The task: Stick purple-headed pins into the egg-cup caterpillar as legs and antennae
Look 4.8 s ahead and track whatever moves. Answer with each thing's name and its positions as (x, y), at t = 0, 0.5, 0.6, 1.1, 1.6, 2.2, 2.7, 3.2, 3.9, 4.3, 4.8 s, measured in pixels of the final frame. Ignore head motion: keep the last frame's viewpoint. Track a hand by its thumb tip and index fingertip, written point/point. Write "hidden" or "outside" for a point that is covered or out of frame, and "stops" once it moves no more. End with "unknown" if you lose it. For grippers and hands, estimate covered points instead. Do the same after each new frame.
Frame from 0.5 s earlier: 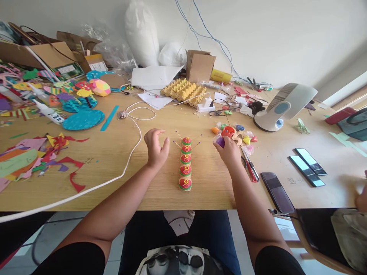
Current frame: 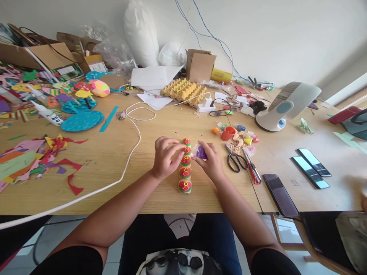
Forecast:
small bag of purple clay: (201, 152) (196, 156) (196, 157) (191, 158) (191, 158) (192, 159) (193, 158) (194, 157) (195, 155) (193, 155) (207, 154)
left hand: (182, 153)/(185, 147) (187, 156)/(190, 154) (188, 157)/(190, 155) (189, 156)/(189, 156) (190, 159)/(191, 156) (187, 158)/(187, 159) (181, 153)/(181, 153) (180, 153)/(180, 150) (188, 160)/(188, 155) (188, 163)/(191, 155) (185, 160)/(186, 153)
right hand: (193, 156)/(198, 141) (189, 161)/(191, 149) (188, 162)/(190, 150) (189, 161)/(185, 149) (191, 160)/(186, 150) (189, 162)/(186, 151) (188, 163)/(191, 148) unknown

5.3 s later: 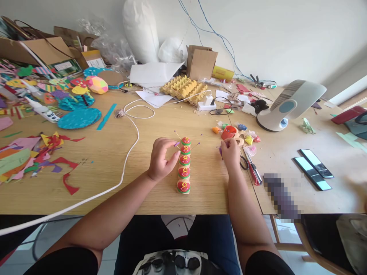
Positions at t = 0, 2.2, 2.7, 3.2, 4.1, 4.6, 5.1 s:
left hand: (178, 152)/(177, 145) (165, 138)/(167, 138) stops

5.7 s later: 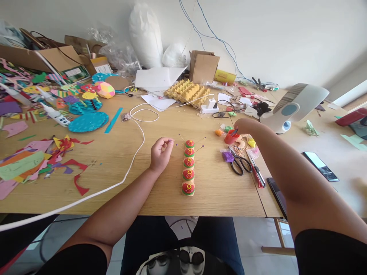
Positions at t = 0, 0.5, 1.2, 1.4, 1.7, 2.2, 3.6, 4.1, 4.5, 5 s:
small piece of purple clay: hidden hidden hidden hidden hidden (175, 144) (194, 166) (196, 169) hidden hidden
left hand: (172, 141)/(173, 141) (171, 141)/(173, 141) (171, 141)/(173, 141) (171, 140)/(172, 139) (171, 140)/(172, 139) (172, 142)/(175, 144) (193, 167)/(194, 165) (193, 170)/(197, 168) (190, 170)/(192, 165) (185, 195)/(187, 181)
right hand: (240, 133)/(236, 132) (239, 133)/(233, 131) (246, 130)/(238, 126) (249, 121)/(243, 121) (245, 133)/(244, 128) (225, 146)/(225, 143) (197, 169)/(195, 171) (196, 170)/(195, 173) (207, 157)/(208, 162) (212, 152)/(212, 157)

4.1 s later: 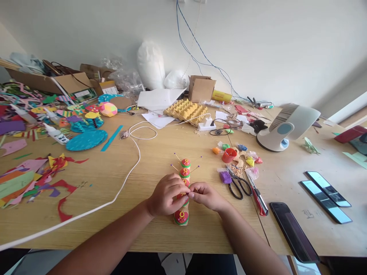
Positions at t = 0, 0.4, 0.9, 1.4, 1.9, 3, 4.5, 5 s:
red and green egg-cup caterpillar: (183, 197) (183, 197) (183, 194) (184, 189) (189, 175) stops
small piece of purple clay: (189, 193) hidden hidden hidden hidden (195, 178) stops
left hand: (186, 195)/(190, 192) (183, 195)/(185, 189) (177, 224)/(179, 207) (179, 216)/(181, 201) (184, 198)/(187, 184) (191, 179)/(195, 178) (191, 180)/(195, 179) (190, 181)/(192, 181)
right hand: (189, 195)/(188, 198) (202, 178)/(203, 184) (207, 173)/(207, 179) (206, 173)/(207, 177) (206, 172)/(206, 177) (195, 179)/(194, 181) (194, 180)/(194, 183) (201, 172)/(201, 177)

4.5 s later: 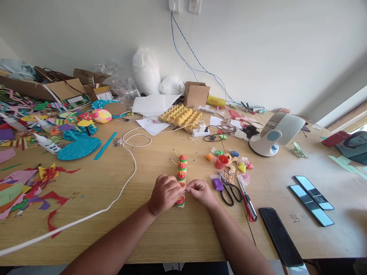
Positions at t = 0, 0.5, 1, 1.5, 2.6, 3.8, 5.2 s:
right hand: (185, 189)/(186, 191) (192, 180)/(193, 184) (191, 181)/(189, 185) (191, 180)/(193, 185) (194, 178)/(194, 189) (187, 189)/(185, 193) (189, 182)/(189, 188)

